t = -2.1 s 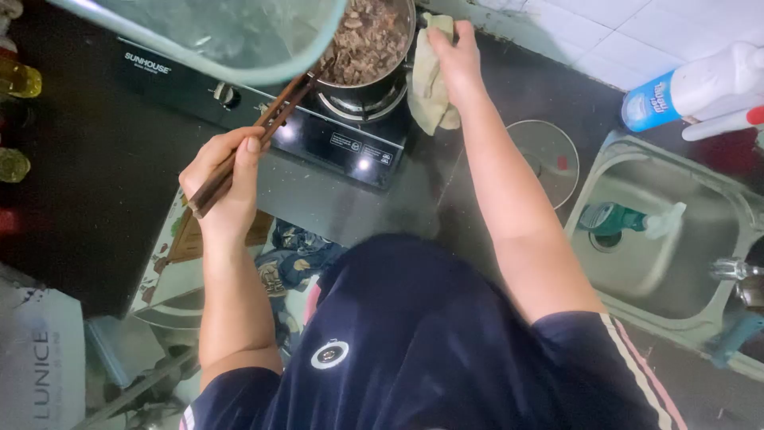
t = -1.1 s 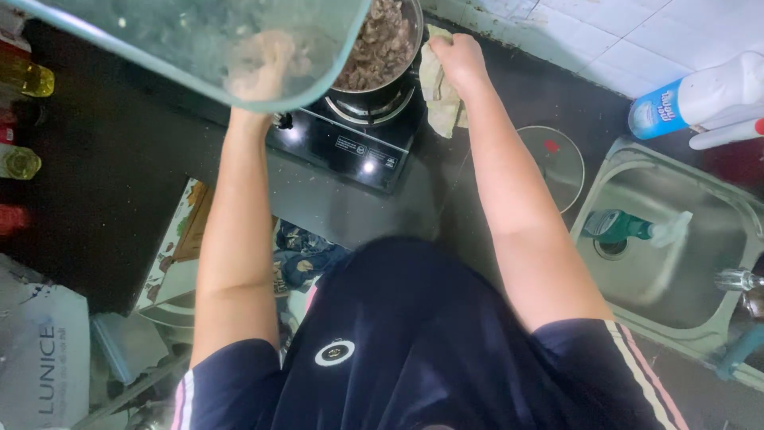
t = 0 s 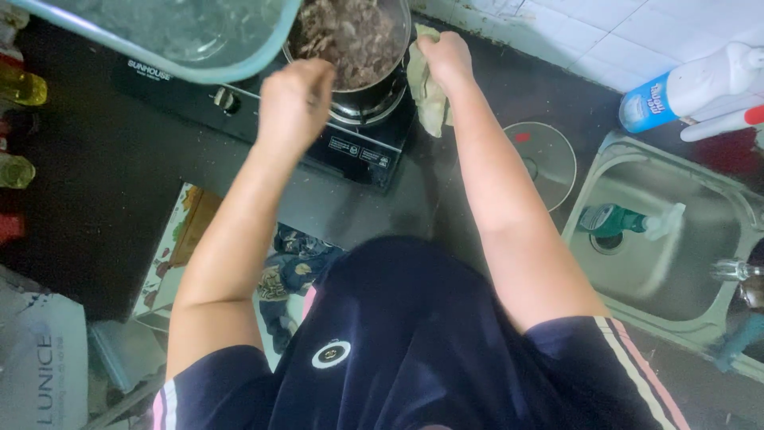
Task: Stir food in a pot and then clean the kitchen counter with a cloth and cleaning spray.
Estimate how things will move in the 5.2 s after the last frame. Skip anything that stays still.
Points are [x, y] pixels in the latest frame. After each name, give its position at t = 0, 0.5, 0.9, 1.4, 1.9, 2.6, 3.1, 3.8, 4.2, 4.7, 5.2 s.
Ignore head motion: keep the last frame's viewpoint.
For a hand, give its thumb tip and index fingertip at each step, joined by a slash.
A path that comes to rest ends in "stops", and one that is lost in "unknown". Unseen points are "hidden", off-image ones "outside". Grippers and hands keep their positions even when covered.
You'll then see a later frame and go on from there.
pair of brown wooden chopsticks: [320, 78] [350, 96] [334, 92] [310, 18] [334, 77] [316, 59] [340, 48] [367, 99] [282, 78] [340, 111] [332, 94]
left hand: [328, 74]/[329, 70] [369, 90]/[371, 82] [347, 81]/[345, 81] outside/[286, 12] [321, 65]/[326, 68] [339, 53]/[339, 49] [326, 25]/[335, 28] [368, 132]/[371, 121] [278, 70]/[287, 64] [352, 107]/[355, 100] [280, 60]/[284, 68]

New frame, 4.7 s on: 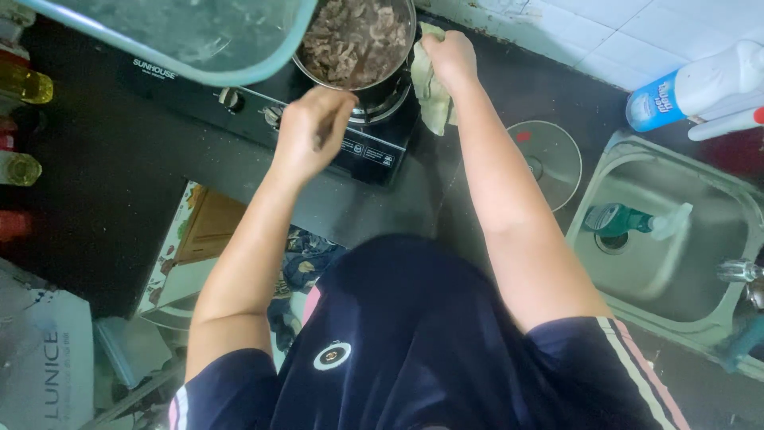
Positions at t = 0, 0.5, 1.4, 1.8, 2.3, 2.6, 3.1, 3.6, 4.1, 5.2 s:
pair of brown wooden chopsticks: [335, 107] [328, 89] [312, 54] [336, 74] [331, 51] [328, 38] [329, 58] [346, 92] hidden [274, 53]
left hand: [348, 103]/[351, 96] [274, 55]/[278, 64] [253, 44]/[231, 21] [323, 54]/[309, 34] [339, 90]/[341, 81] [275, 11]/[256, 14] [324, 33]/[317, 24] [349, 135]/[346, 126] [270, 30]/[270, 23] [294, 42]/[293, 40]

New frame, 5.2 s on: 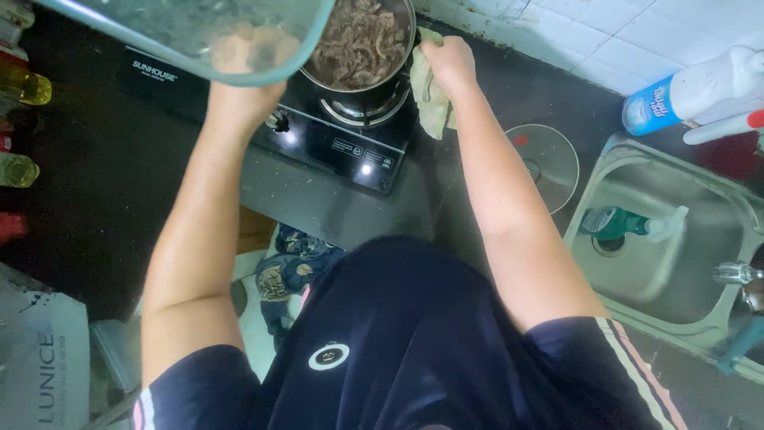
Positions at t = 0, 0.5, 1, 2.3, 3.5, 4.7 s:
pair of brown wooden chopsticks: [270, 57] [281, 73] [294, 121] [320, 87] [366, 100] [344, 79]
pale yellow-green cloth: [430, 86] [430, 91] [431, 96] [465, 154] [474, 234] [477, 235]
left hand: [289, 47]/[289, 45] [299, 57]/[298, 60] [296, 140]/[294, 136] [321, 100]/[319, 90] [375, 119]/[372, 112] [365, 59]/[358, 58]
right hand: [425, 43]/[437, 52] [424, 46]/[439, 55] [427, 49]/[436, 61] [475, 115]/[468, 120] [475, 206]/[469, 207] [483, 208]/[475, 208]

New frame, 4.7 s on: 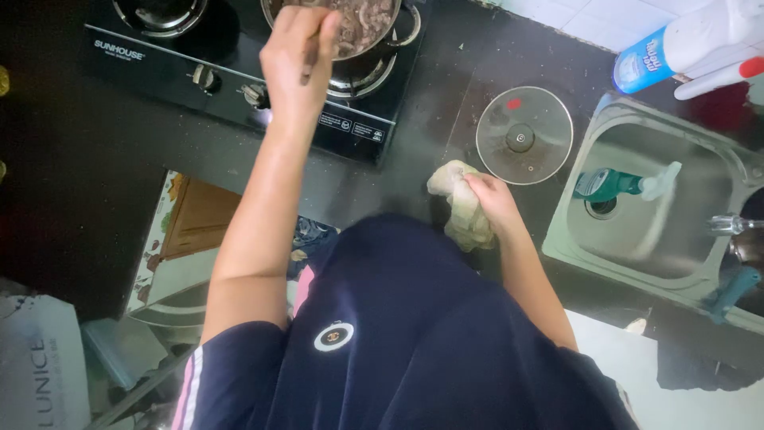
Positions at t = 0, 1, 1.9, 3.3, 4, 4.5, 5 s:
pair of brown wooden chopsticks: [315, 38] [275, 38] [332, 72] [309, 46] [273, 41] [263, 48] [246, 41]
left hand: [336, 15]/[328, 14] [287, 36]/[284, 38] [338, 93]/[333, 87] [313, 38]/[312, 39] [287, 20]/[294, 20] [257, 31]/[264, 30] [245, 9]/[251, 19]

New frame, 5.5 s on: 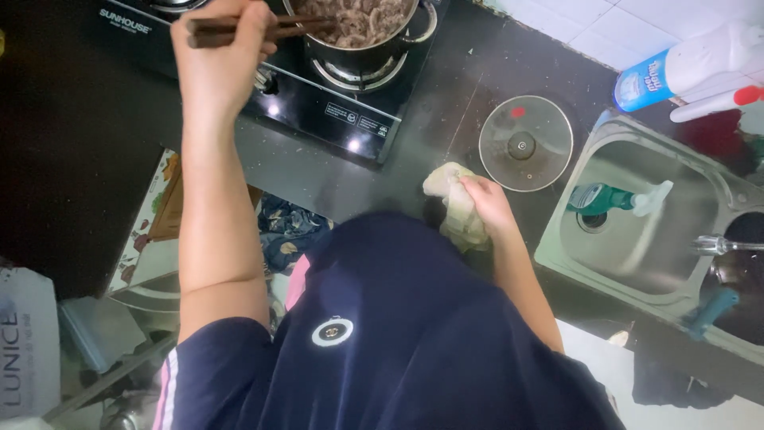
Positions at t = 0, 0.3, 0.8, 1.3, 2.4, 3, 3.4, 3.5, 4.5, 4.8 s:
pair of brown wooden chopsticks: [265, 29] [273, 28] [308, 29] [304, 35] [320, 19] [349, 32] [331, 41] [333, 40] [294, 6] [285, 6]
left hand: [257, 7]/[268, 10] [283, 16]/[284, 14] [322, 30]/[322, 19] [321, 31]/[316, 26] [324, 10]/[326, 6] [355, 35]/[354, 30] [338, 31]/[337, 27] [339, 34]/[339, 29] outside outside

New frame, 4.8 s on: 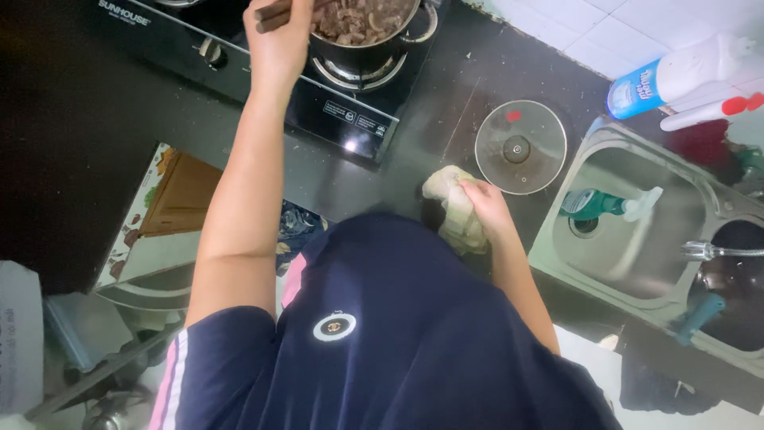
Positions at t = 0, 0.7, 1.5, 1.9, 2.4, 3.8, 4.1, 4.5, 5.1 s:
pair of brown wooden chopsticks: [292, 10] [278, 6] [282, 9] [296, 9] hidden [300, 19] [312, 22] [302, 12] [329, 32]

